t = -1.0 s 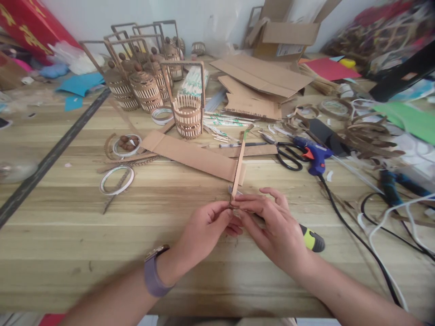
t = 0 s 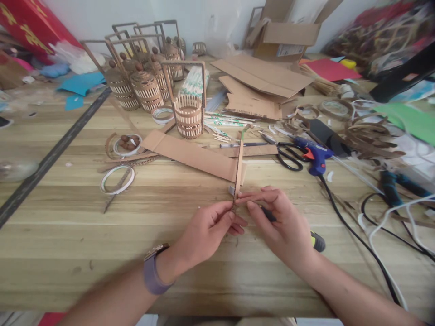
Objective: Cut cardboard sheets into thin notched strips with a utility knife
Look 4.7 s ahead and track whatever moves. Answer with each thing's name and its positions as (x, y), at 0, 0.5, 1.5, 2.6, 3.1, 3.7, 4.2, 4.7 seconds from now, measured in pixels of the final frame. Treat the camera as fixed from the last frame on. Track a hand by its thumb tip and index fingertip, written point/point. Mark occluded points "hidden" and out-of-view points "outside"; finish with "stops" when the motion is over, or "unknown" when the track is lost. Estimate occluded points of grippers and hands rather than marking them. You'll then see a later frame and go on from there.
thin corrugated cardboard strip: (238, 181) (234, 181) (232, 182) (236, 189) (234, 191) stops
right hand: (249, 202)/(247, 203) (238, 209)/(238, 210) (241, 213)/(237, 218) (245, 206)/(241, 208) (241, 209)/(241, 217) (239, 209)/(236, 209) (243, 208)/(242, 213) (242, 208)/(238, 210)

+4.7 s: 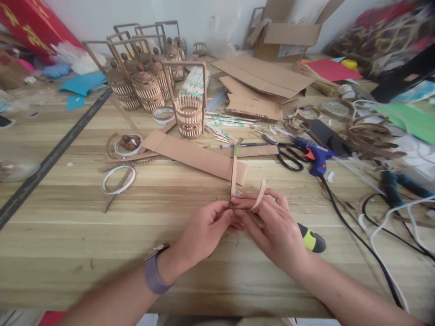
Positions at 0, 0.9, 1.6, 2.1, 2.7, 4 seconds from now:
thin corrugated cardboard strip: (233, 194) (234, 196) (234, 197) (231, 201) (231, 204) (230, 213)
curled paper liner strip: (260, 197) (270, 190) (273, 187) (261, 189) (263, 184) (272, 177)

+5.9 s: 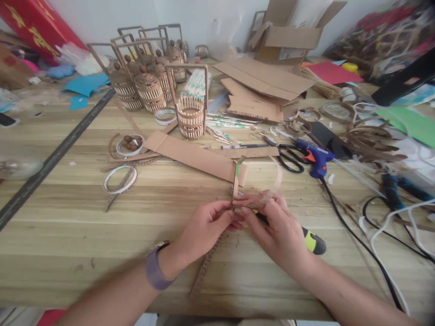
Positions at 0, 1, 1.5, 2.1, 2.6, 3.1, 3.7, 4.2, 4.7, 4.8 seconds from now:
thin corrugated cardboard strip: (219, 239) (222, 240) (221, 244) (220, 247) (220, 251) (214, 255) (206, 258) (206, 262) stops
curled paper liner strip: (279, 172) (269, 170) (274, 168) (271, 171) (252, 183) (264, 176) (269, 175) (259, 179) (263, 183) (262, 183)

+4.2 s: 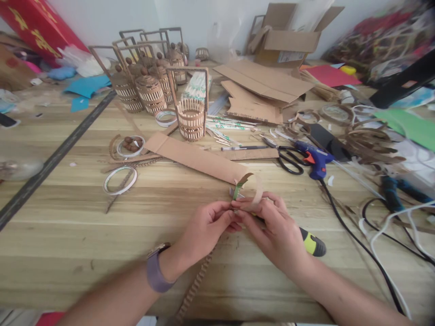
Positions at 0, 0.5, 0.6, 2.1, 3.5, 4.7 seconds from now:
thin corrugated cardboard strip: (206, 264) (211, 263) (209, 264) (208, 265) (206, 265) (167, 151)
curled paper liner strip: (259, 181) (263, 185) (262, 185) (254, 185) (304, 170) (294, 145)
left hand: (242, 210)/(245, 210) (243, 211)/(245, 212) (243, 210)/(245, 210) (243, 209)/(246, 212) (243, 214)/(241, 217) (161, 153)/(168, 167)
right hand: (242, 210)/(239, 212) (240, 211)/(237, 210) (238, 212)/(236, 210) (243, 211)/(239, 213) (275, 181)/(274, 181) (319, 149)/(310, 168)

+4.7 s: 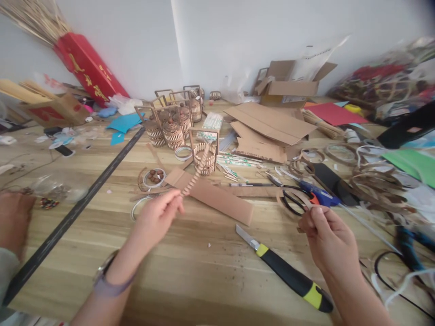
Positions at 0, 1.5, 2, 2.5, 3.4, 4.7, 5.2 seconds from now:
curled paper liner strip: (292, 195) outside hidden hidden hidden hidden hidden
wide long cardboard piece: (211, 195) (211, 195) (211, 195) (211, 195) (258, 191) (267, 242) (262, 256)
narrow long cardboard piece: (250, 191) (250, 191) (250, 191) (250, 191) (228, 190) (264, 175) (252, 233)
left hand: (182, 197)/(186, 205) (249, 310)/(250, 318) (238, 279)/(239, 279) (180, 193)/(181, 191) (192, 193)/(194, 193) (206, 189)/(207, 191) (190, 251)/(198, 249)
right hand: (312, 204)/(308, 217) outside unknown

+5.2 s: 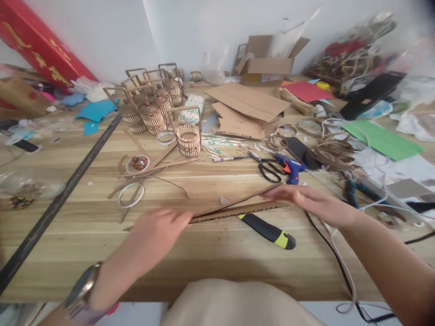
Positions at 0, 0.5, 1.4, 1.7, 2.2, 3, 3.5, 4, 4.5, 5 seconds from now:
wide long cardboard piece: (238, 212) (234, 254) (233, 233) (223, 217) (223, 217) (228, 217) (223, 218) (226, 217) (227, 216) (224, 209)
narrow long cardboard piece: (235, 202) (236, 244) (234, 218) (224, 208) (224, 210) (230, 213) (226, 213) (227, 212) (226, 213) (223, 206)
black and yellow utility knife: (264, 228) (264, 201) (241, 189) stops
left hand: (178, 223)/(187, 220) (197, 240)/(191, 246) (209, 241)/(210, 214) (209, 228)/(208, 205) (210, 230)/(208, 209) (188, 230)/(188, 219) (178, 229)/(184, 222) (175, 232)/(182, 226) (176, 235)/(181, 228) (175, 225)/(178, 219)
right hand: (280, 192)/(265, 198) (268, 210)/(266, 204) (247, 195)/(242, 186) (252, 212)/(247, 201) (261, 242)/(241, 217) (279, 215)/(267, 206) (274, 216)/(263, 207) (285, 217)/(273, 208) (287, 215)/(273, 209) (280, 212)/(267, 203)

